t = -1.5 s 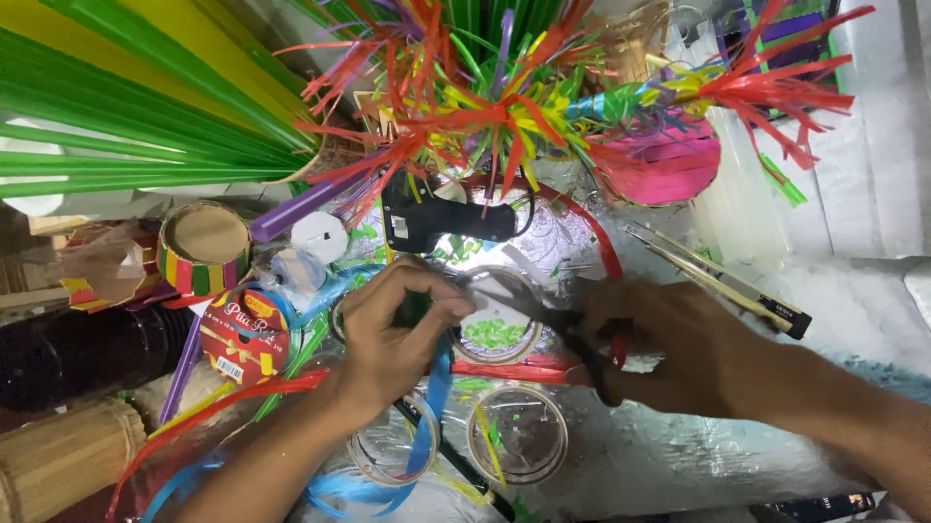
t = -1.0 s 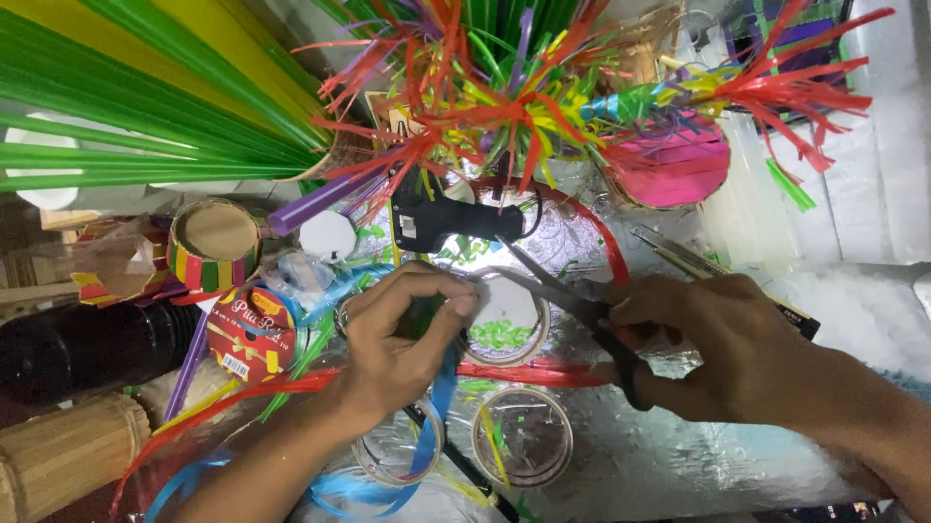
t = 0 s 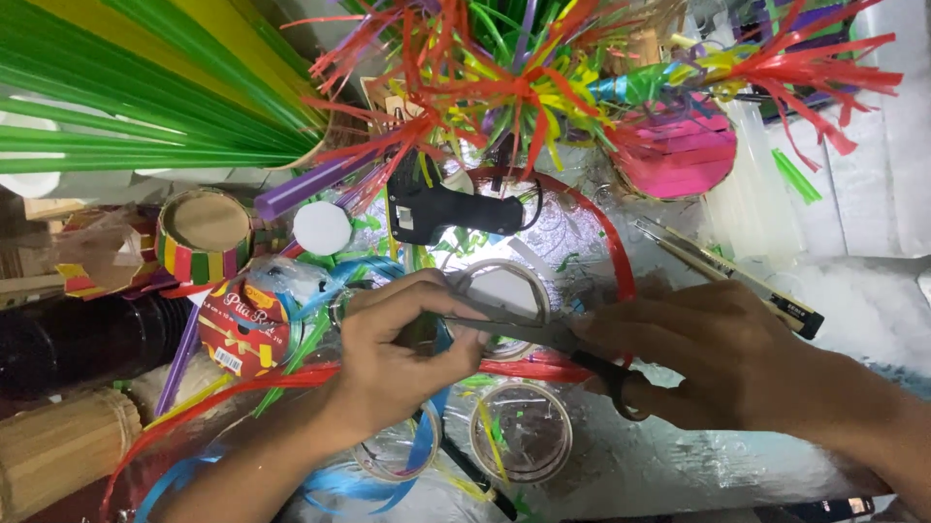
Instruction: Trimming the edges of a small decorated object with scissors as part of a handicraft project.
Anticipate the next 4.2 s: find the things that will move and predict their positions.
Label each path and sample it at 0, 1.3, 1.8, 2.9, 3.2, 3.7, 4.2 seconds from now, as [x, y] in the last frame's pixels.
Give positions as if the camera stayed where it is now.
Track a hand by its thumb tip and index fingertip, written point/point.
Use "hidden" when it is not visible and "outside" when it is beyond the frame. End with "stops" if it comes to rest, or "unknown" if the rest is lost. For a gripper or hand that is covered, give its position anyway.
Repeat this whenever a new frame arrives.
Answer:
black-handled scissors: [556, 337] [538, 363] stops
left hand: [486, 326]/[482, 313] [486, 357]/[499, 351] [492, 369]/[505, 359] [494, 374]/[503, 357] [497, 374]/[504, 353] [500, 369]/[506, 353] [501, 366]/[504, 358]
right hand: [608, 380]/[585, 330] [593, 408]/[544, 354] [588, 431]/[541, 350] [579, 447]/[556, 350] stops

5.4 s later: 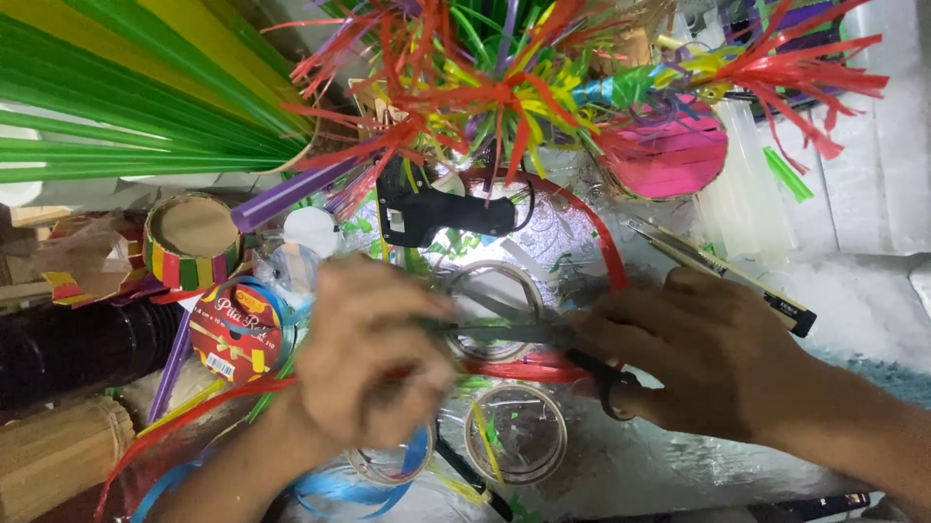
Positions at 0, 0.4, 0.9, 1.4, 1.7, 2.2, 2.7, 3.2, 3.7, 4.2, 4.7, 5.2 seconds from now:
black-handled scissors: [553, 334] [564, 350] [561, 351] [588, 353] [619, 358] [624, 309] [609, 342] [563, 340] [579, 291] [605, 294] [628, 296] [628, 291]
white round lid with green clippings: [492, 308] [492, 308] [492, 308] [492, 308] [492, 308] [492, 308] [492, 308] [492, 308] [492, 308] [510, 297] [556, 249] [561, 248]
left hand: [441, 366]/[439, 365] [525, 354]/[504, 367] [503, 347]/[481, 362] [425, 300]/[432, 301] [420, 277]/[414, 297] [469, 355]/[471, 355] [481, 325]/[479, 313] [481, 327]/[485, 322] [495, 372]/[484, 367] [504, 329]/[509, 344] [564, 289]/[574, 283] [557, 312]/[547, 309]
right hand: [597, 368]/[581, 336] [592, 376]/[576, 337] [584, 388]/[573, 337] [627, 430]/[601, 347] [696, 473]/[643, 339] [668, 381]/[643, 291] [634, 413]/[624, 320] [597, 450]/[582, 333] [596, 391]/[602, 281] [616, 408]/[629, 288] [626, 407]/[646, 278] [629, 401]/[657, 275]

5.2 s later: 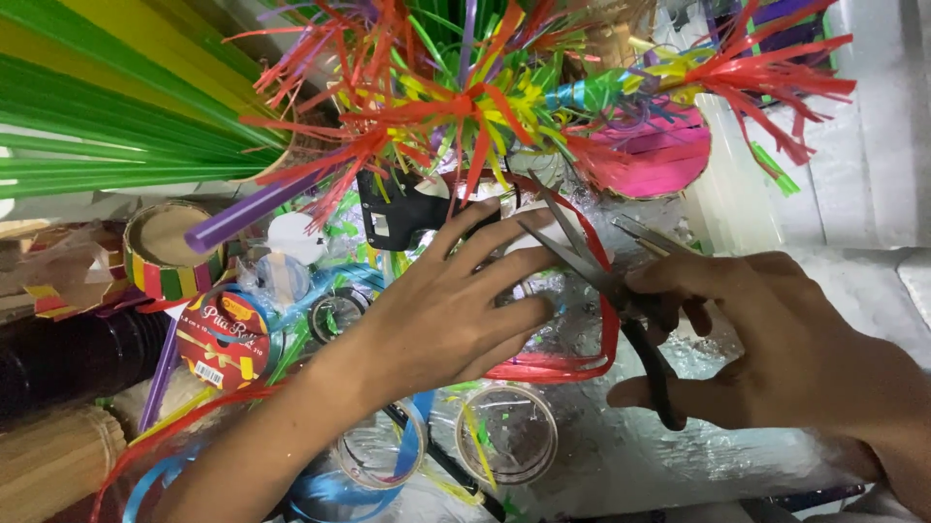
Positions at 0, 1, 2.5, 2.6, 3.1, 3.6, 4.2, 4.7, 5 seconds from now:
black-handled scissors: [614, 291] [551, 348] [536, 367] [535, 364] [533, 362] [534, 361] stops
left hand: [542, 314]/[532, 311] [469, 340]/[471, 332] [478, 322]/[473, 328] [477, 322]/[474, 326] [477, 319]/[475, 323] [479, 320]/[478, 326] [475, 321]/[479, 326] [476, 323]/[477, 328] [474, 322]/[480, 317]
right hand: [616, 402]/[642, 275] [580, 455]/[572, 337] [544, 465]/[544, 356] [542, 460]/[543, 354] [540, 452]/[538, 358] [545, 449]/[544, 360] [558, 460]/[552, 356] [553, 452]/[550, 351] [555, 449]/[546, 352]

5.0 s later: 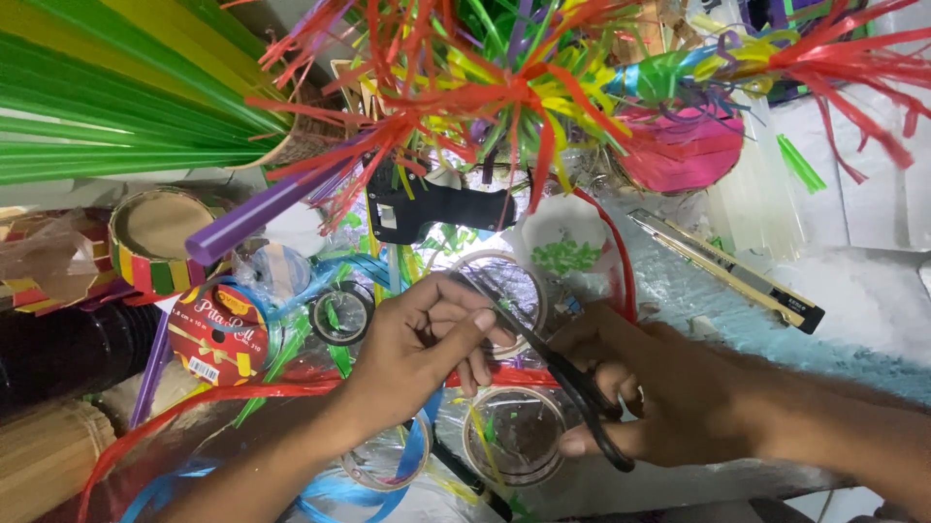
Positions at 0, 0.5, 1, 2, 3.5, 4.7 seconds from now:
left hand: [485, 321]/[491, 315] [487, 321]/[490, 326] [493, 325]/[494, 335] [493, 329]/[496, 334] [489, 323]/[492, 328] [446, 311]/[455, 317]

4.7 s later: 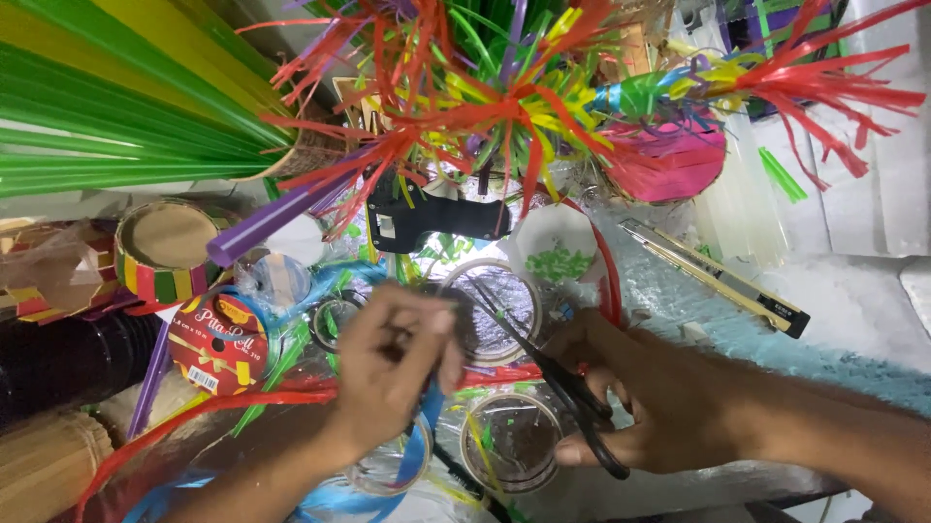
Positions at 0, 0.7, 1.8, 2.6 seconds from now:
left hand: [441, 317]/[450, 323] [478, 343]/[481, 359] [393, 311]/[387, 306] [348, 277]/[351, 292]
right hand: [562, 456]/[551, 363] [570, 450]/[561, 364] [571, 435]/[562, 343] [571, 447]/[563, 345]

